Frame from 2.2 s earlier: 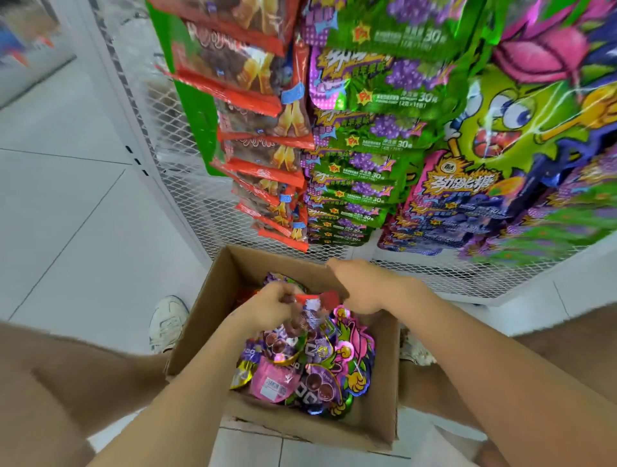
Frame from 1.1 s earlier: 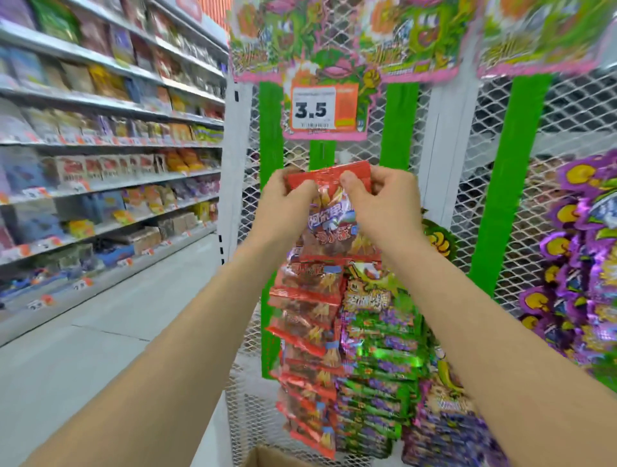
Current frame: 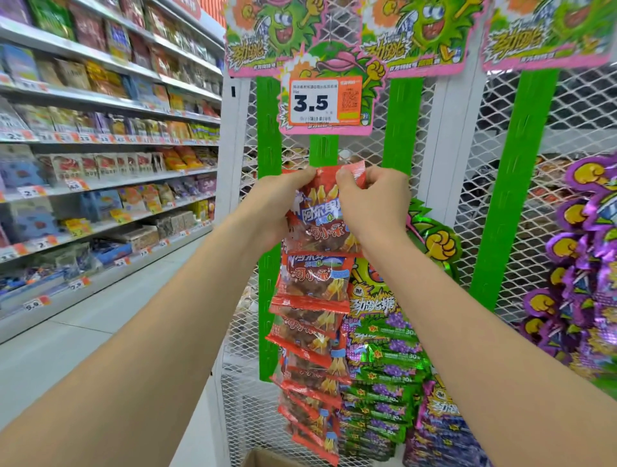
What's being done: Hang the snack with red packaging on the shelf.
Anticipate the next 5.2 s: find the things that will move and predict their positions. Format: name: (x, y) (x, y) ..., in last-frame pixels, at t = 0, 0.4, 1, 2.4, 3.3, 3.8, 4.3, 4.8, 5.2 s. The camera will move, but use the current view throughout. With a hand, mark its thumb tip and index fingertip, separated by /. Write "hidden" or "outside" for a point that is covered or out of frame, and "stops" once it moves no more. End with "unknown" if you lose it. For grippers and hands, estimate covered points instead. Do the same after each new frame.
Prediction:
red snack bag: (323, 212) (317, 228) (316, 232) (314, 246) stops
red snack bag: hidden hidden hidden outside outside outside (322, 362) (330, 174) (329, 177)
left hand: (316, 174)/(323, 185) (314, 182)/(313, 187) (301, 188)/(302, 190) outside outside outside (317, 328)/(318, 349) (319, 139)/(317, 151) (324, 127)/(317, 149)
right hand: (346, 171)/(355, 199) (343, 189)/(348, 214) (333, 191)/(342, 211) outside outside outside (337, 332)/(335, 344) (343, 125)/(360, 161) (337, 136)/(342, 159)

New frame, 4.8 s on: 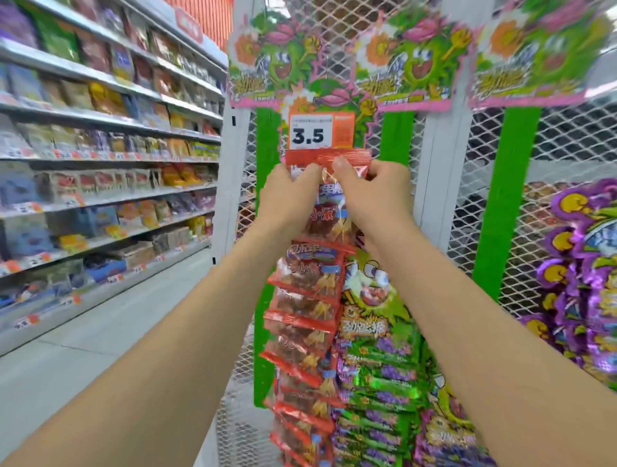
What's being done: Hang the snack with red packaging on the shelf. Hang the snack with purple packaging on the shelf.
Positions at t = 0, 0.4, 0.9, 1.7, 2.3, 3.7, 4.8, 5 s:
red snack bag: (326, 200) (325, 202) (323, 218) (310, 225) stops
purple-pink cartoon candy bag: hidden hidden hidden hidden hidden outside (479, 389) (474, 380)
left hand: (316, 167)/(314, 178) (320, 156)/(314, 175) (317, 178)/(318, 187) outside outside outside (472, 348)/(489, 311) (470, 335)/(475, 307)
right hand: (338, 155)/(355, 190) (333, 164)/(338, 186) (339, 185)/(347, 209) outside outside outside (515, 347)/(514, 339) (502, 329)/(513, 310)

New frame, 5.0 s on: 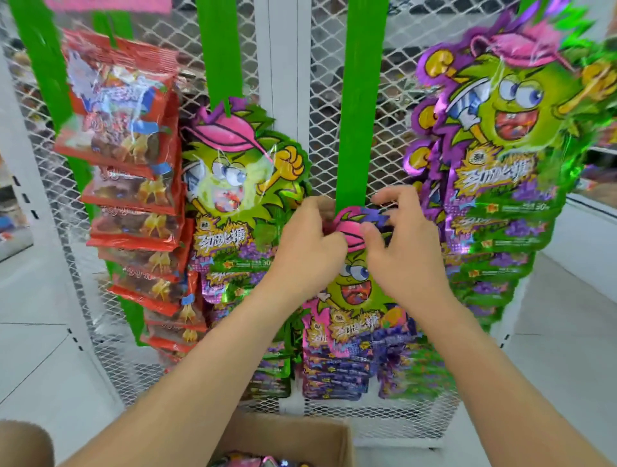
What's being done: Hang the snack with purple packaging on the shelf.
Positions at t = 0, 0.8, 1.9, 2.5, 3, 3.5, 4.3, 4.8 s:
purple-pink cartoon candy bag: (355, 284) (342, 299) (352, 298) stops
purple-pink cartoon candy bag: hidden hidden outside outside outside (305, 437) outside (303, 412)
left hand: (334, 236)/(341, 206) (347, 205)/(354, 213) outside unknown
right hand: (366, 225)/(376, 203) (376, 229)/(382, 226) (325, 451)/(328, 446) (313, 460)/(311, 457) (306, 429)/(309, 429) (337, 430)/(345, 400) (317, 438)/(311, 435) (374, 386)/(337, 375)

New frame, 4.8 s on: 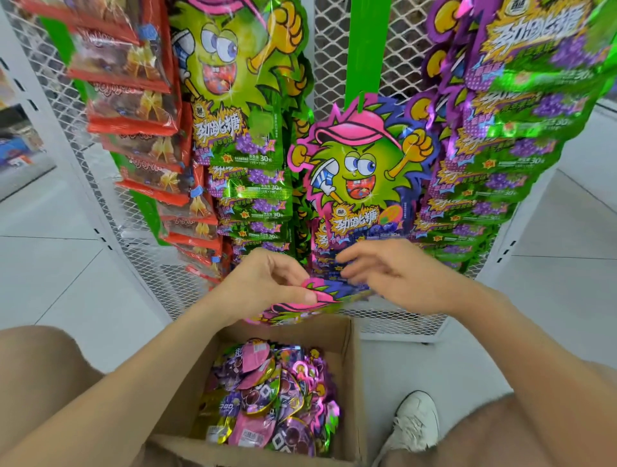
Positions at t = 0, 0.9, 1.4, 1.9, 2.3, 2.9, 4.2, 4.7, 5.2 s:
purple-pink cartoon candy bag: (308, 300) (378, 129) (371, 144) (376, 158) (369, 139) (374, 142) (363, 172) stops
left hand: (314, 296)/(308, 290) (375, 58)/(368, 30) (364, 39)/(369, 51) (360, 32)/(366, 51) (378, 6)/(345, 64) (371, 27)/(347, 65) (290, 382)/(285, 377) (301, 404)/(316, 374) (296, 368)/(293, 367)
right hand: (373, 273)/(339, 264) (419, 16)/outside (397, 30)/(413, 20) (405, 49)/(425, 24) (402, 22)/(430, 4) (417, 10)/outside (336, 355)/(336, 349) (339, 335)/(336, 331) (335, 326)/(336, 325)

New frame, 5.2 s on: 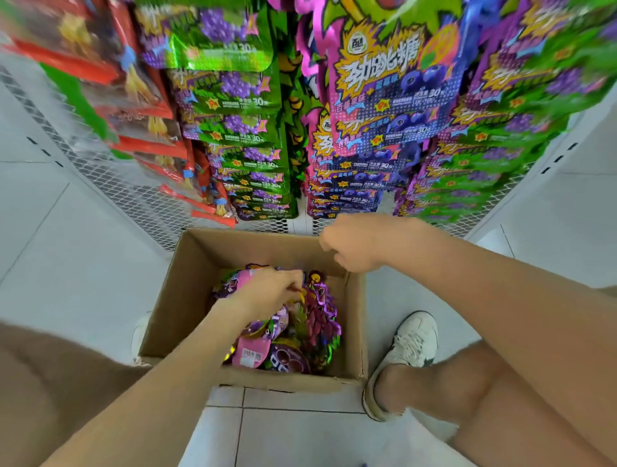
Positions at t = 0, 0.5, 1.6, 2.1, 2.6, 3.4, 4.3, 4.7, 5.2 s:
purple-pink cartoon candy bag: (299, 308) (306, 253) outside outside outside outside stops
purple grape gummy pouch: hidden hidden hidden hidden hidden hidden (277, 312) (264, 221) (199, 240)
green plastic hanging strip: (77, 106) (77, 106) (77, 106) (77, 106) (77, 106) (77, 106) (77, 106) (77, 106) outside
left hand: (296, 294)/(292, 293) (290, 173)/(298, 185) unknown
right hand: (340, 251)/(340, 249) (343, 196)/(326, 197) unknown

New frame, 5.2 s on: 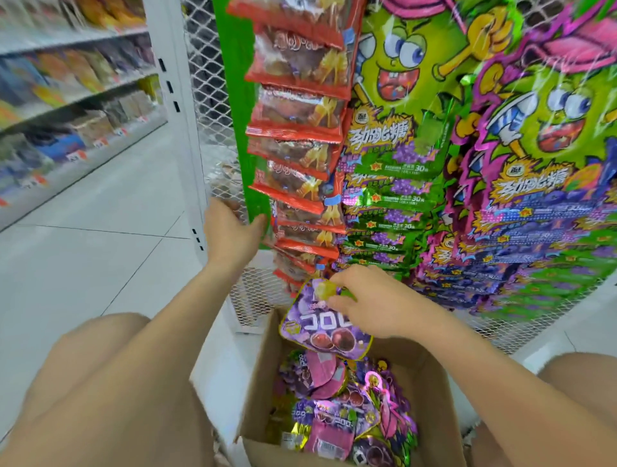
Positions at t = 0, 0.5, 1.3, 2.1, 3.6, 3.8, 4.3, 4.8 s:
purple grape gummy pouch: (325, 324) (305, 319) (290, 338) (275, 315) (238, 267) stops
purple grape gummy pouch: hidden hidden hidden hidden hidden hidden (355, 379) (315, 370)
green plastic hanging strip: (241, 106) (235, 118) (211, 148) (221, 151) (226, 210) stops
left hand: (267, 215)/(239, 210) (261, 209)/(240, 214) (252, 268)/(256, 281) (263, 271)/(268, 282) (306, 364)/(312, 361) (300, 395)/(296, 398) (305, 382)/(299, 383) (295, 351)/(297, 341)
right hand: (329, 297)/(355, 303) (297, 285)/(304, 290) (284, 291)/(295, 307) (278, 268)/(292, 290) (353, 387)/(360, 389) (368, 411)/(373, 397) (364, 383)/(367, 384) (295, 351)/(309, 336)

